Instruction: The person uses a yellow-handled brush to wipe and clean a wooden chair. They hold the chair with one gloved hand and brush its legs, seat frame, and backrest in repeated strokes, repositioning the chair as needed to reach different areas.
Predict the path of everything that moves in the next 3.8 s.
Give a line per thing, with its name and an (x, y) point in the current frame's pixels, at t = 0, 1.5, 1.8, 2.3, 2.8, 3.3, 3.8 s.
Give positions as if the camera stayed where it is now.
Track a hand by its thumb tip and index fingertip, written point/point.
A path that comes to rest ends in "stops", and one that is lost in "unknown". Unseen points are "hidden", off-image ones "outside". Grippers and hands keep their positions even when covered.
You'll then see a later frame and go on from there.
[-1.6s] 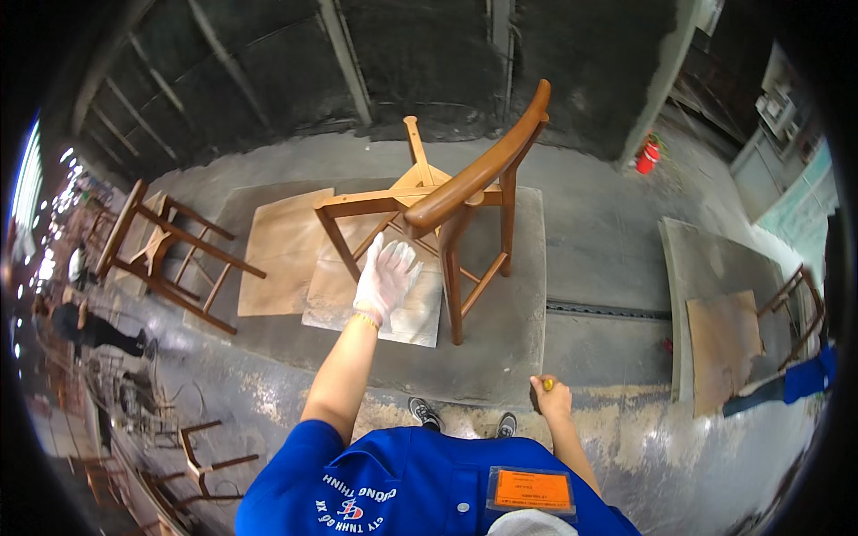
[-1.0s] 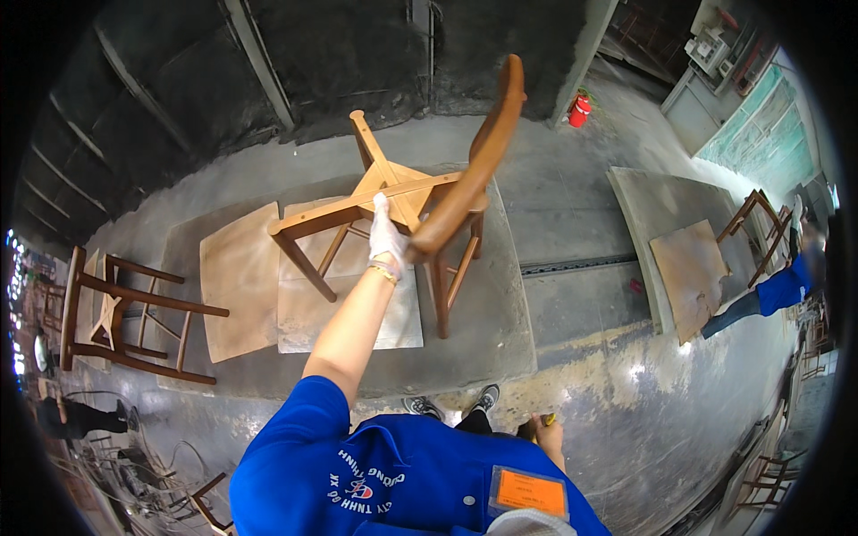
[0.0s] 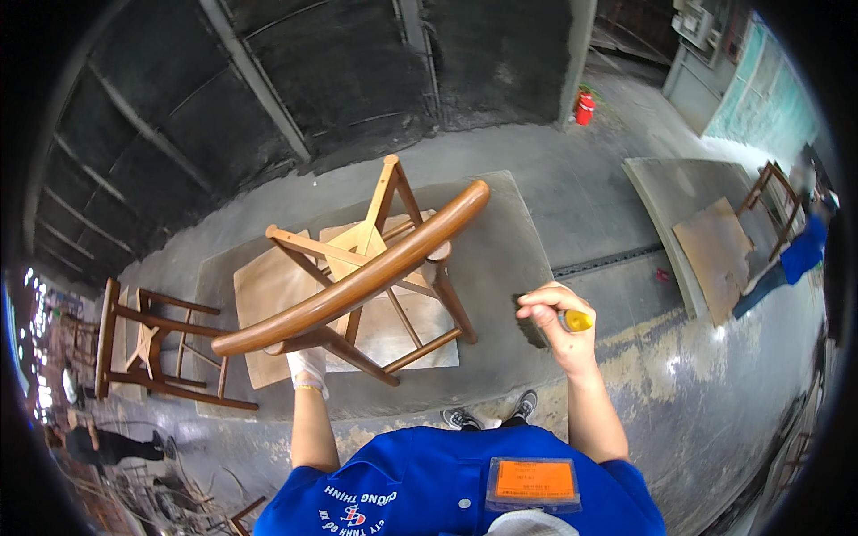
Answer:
brown wooden chair frame: (365, 261) (363, 295) stops
yellow-handled brush: (552, 319) outside outside (498, 524) (517, 317) (516, 271) (385, 341)
left hand: (306, 338)/(315, 327) (388, 459)/(384, 456) (367, 480)/(374, 487) (349, 460)/(348, 459) (325, 458)/(326, 459) (323, 455)/(323, 455) (327, 451)/(327, 451)
right hand: (529, 308)/(521, 302) outside unknown

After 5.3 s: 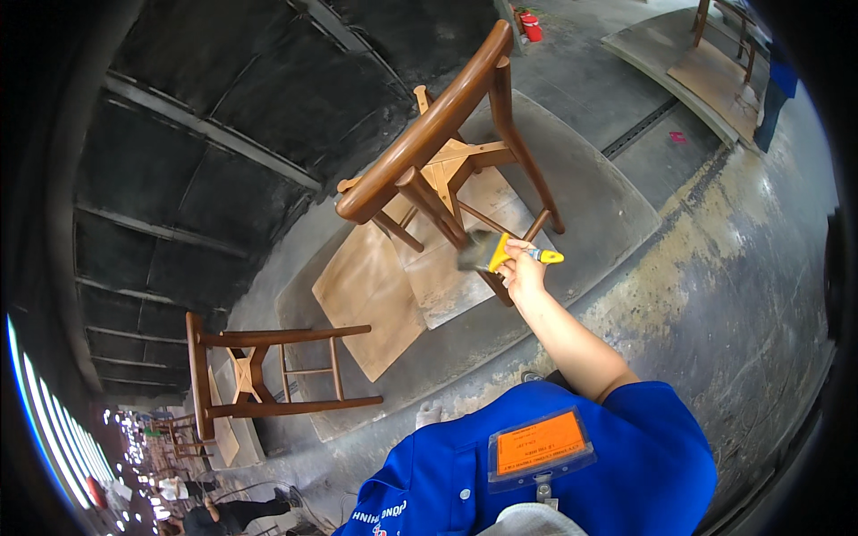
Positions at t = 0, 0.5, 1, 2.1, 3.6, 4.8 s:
brown wooden chair frame: (449, 172) (449, 172) (449, 172) (457, 163) (402, 161) (395, 163)
yellow-handled brush: (507, 251) (483, 240) (505, 224) (568, 164) (593, 185) (596, 181)
left hand: (434, 401)/(427, 403) (440, 370)/(427, 363) (443, 365)/(433, 357) (425, 176)/(423, 182) (356, 174)/(364, 175) (358, 174)/(358, 179)
right hand: (500, 235)/(503, 232) (478, 234)/(486, 234) (501, 221)/(509, 215) (568, 157)/(566, 153) (588, 166)/(585, 165) (588, 160)/(581, 165)

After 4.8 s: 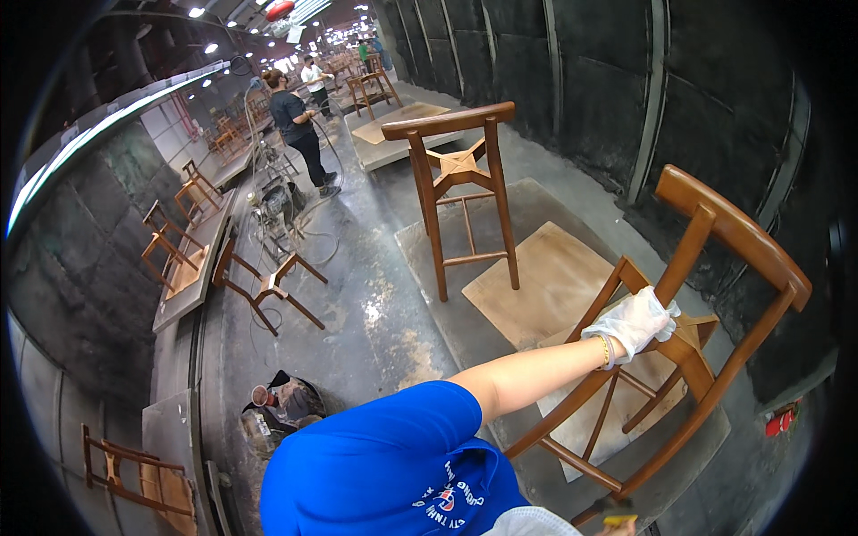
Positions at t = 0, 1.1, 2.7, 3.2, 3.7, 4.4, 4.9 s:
brown wooden chair frame: (673, 348) (673, 357) (666, 377) (667, 371) (674, 363) (679, 363) (687, 360)
yellow-handled brush: (619, 520) (620, 520) (675, 497) (681, 442) (674, 406) (605, 439) (618, 414)
left hand: (667, 311)/(662, 308) (657, 335)/(650, 325) (648, 357)/(647, 350) (671, 318)/(668, 317) (685, 311)/(678, 317) (732, 261)/(726, 285) (735, 264)/(732, 279)
right hand: (639, 514)/(638, 507) (634, 523)/(634, 521) (673, 499)/(676, 498) (666, 454)/(665, 451) (652, 408)/(652, 411) (606, 446)/(607, 446) (613, 431)/(618, 436)

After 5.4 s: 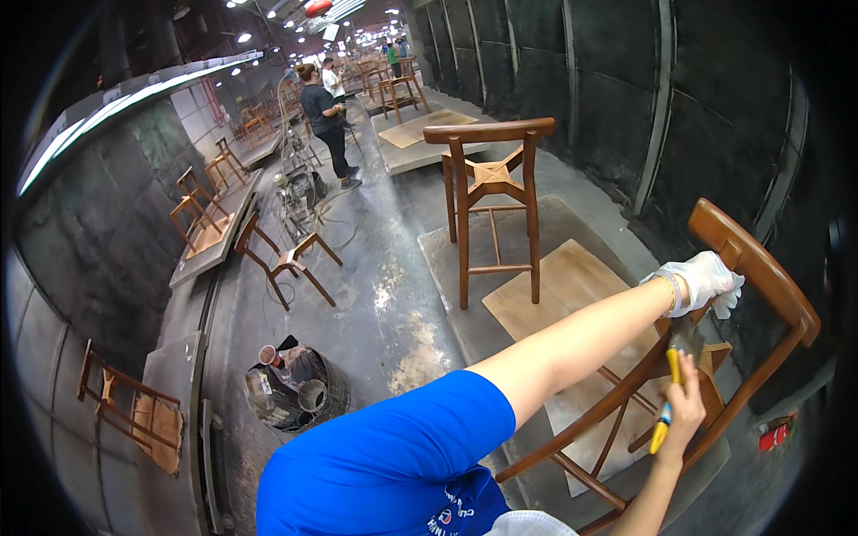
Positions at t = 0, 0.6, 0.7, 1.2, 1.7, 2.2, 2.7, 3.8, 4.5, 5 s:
brown wooden chair frame: (690, 368) (690, 366) (690, 373) (709, 363) (709, 368) (708, 363) (711, 373) (713, 371) (709, 361) (715, 369)
yellow-handled brush: (673, 378) (621, 425) (581, 450) (571, 447) (529, 467) (517, 496) (626, 506) outside (612, 523) outside
left hand: (740, 280)/(735, 296) (717, 317)/(709, 328) (712, 326)/(704, 339) (702, 320)/(708, 324) (707, 314)/(711, 315) (708, 308)/(712, 311) (708, 316)/(712, 320) (709, 323)/(714, 324) (711, 305)/(712, 311) (713, 314)/(714, 322)
right hand: (664, 397)/(665, 400) (614, 438)/(614, 442) (574, 457)/(574, 460) (553, 460)/(555, 462) (511, 470)/(511, 467) (518, 488)/(523, 491) (609, 501)/(614, 497) outside (618, 511)/(616, 510) outside

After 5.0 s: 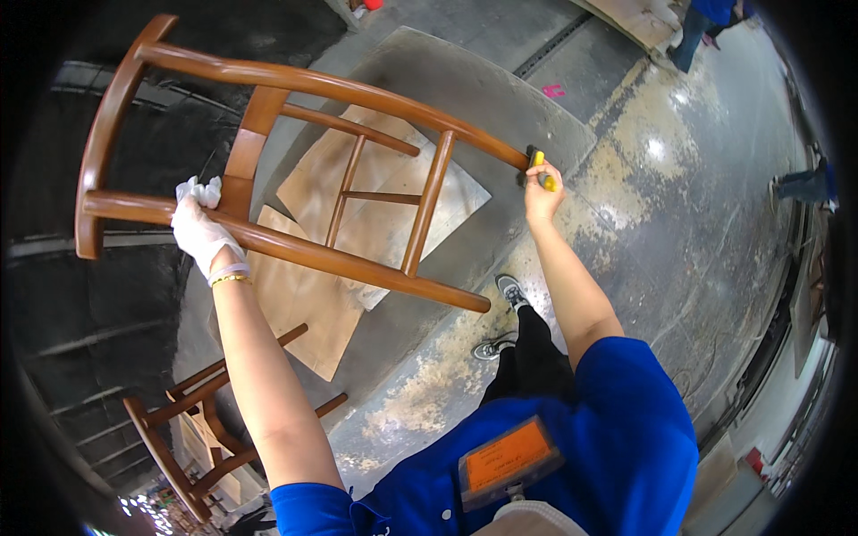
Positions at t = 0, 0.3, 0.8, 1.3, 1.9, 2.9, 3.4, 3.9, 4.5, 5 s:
brown wooden chair frame: (257, 145) (252, 146) (252, 155) (270, 162) (230, 222) (285, 228) (291, 226) (247, 250) (219, 233) (222, 213)
yellow-handled brush: (539, 169) (533, 151) (233, 6) (526, 96) (611, 131) (588, 148) (565, 164) (521, 130) (309, 123) (159, 89)
left hand: (195, 191)/(202, 184) (208, 196)/(226, 191) (212, 195)/(227, 193) (244, 219)/(253, 213) (149, 299)/(152, 294) (339, 299)/(311, 316) (352, 315)/(350, 315) (263, 311)/(260, 326) (200, 288)/(219, 305) (191, 282)/(210, 300)
right hand: (528, 171)/(528, 172) (516, 131)/(520, 134) (227, 11)/outside (522, 91)/(530, 85) (611, 129)/(613, 124) (586, 146)/(590, 140) (563, 158)/(568, 151) (515, 125)/(520, 118) (329, 126)/(326, 126) (190, 79)/(183, 86)

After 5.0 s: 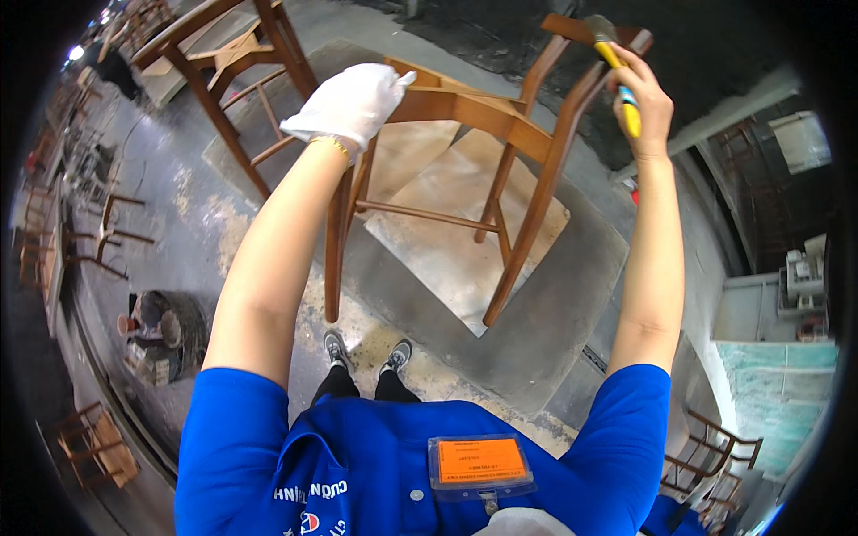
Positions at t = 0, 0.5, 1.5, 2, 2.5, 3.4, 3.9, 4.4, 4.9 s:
brown wooden chair frame: (476, 118) (473, 116) (503, 132) (496, 141) (483, 135) (495, 135) (513, 158) (518, 220) (535, 255)
yellow-handled brush: (615, 70) (493, 331) (515, 327) (544, 186) (519, 150) (378, 369) (424, 270) (427, 333) (460, 455)
left hand: (410, 78)/(387, 92) (414, 71)/(393, 82) (427, 79)/(399, 86) (439, 105)/(406, 116) (384, 98)/(438, 93) (475, 93)/(468, 80) (469, 109)/(471, 99) (458, 240)/(458, 245) (495, 267)/(493, 274)
right hand: (614, 101)/(610, 96) (494, 341)/(492, 339) (531, 315)/(526, 319) (534, 193)/(532, 193) (501, 152)/(503, 162) (376, 376)/(376, 373) (420, 274)/(429, 282) (426, 333)/(434, 343) (464, 453)/(467, 459)

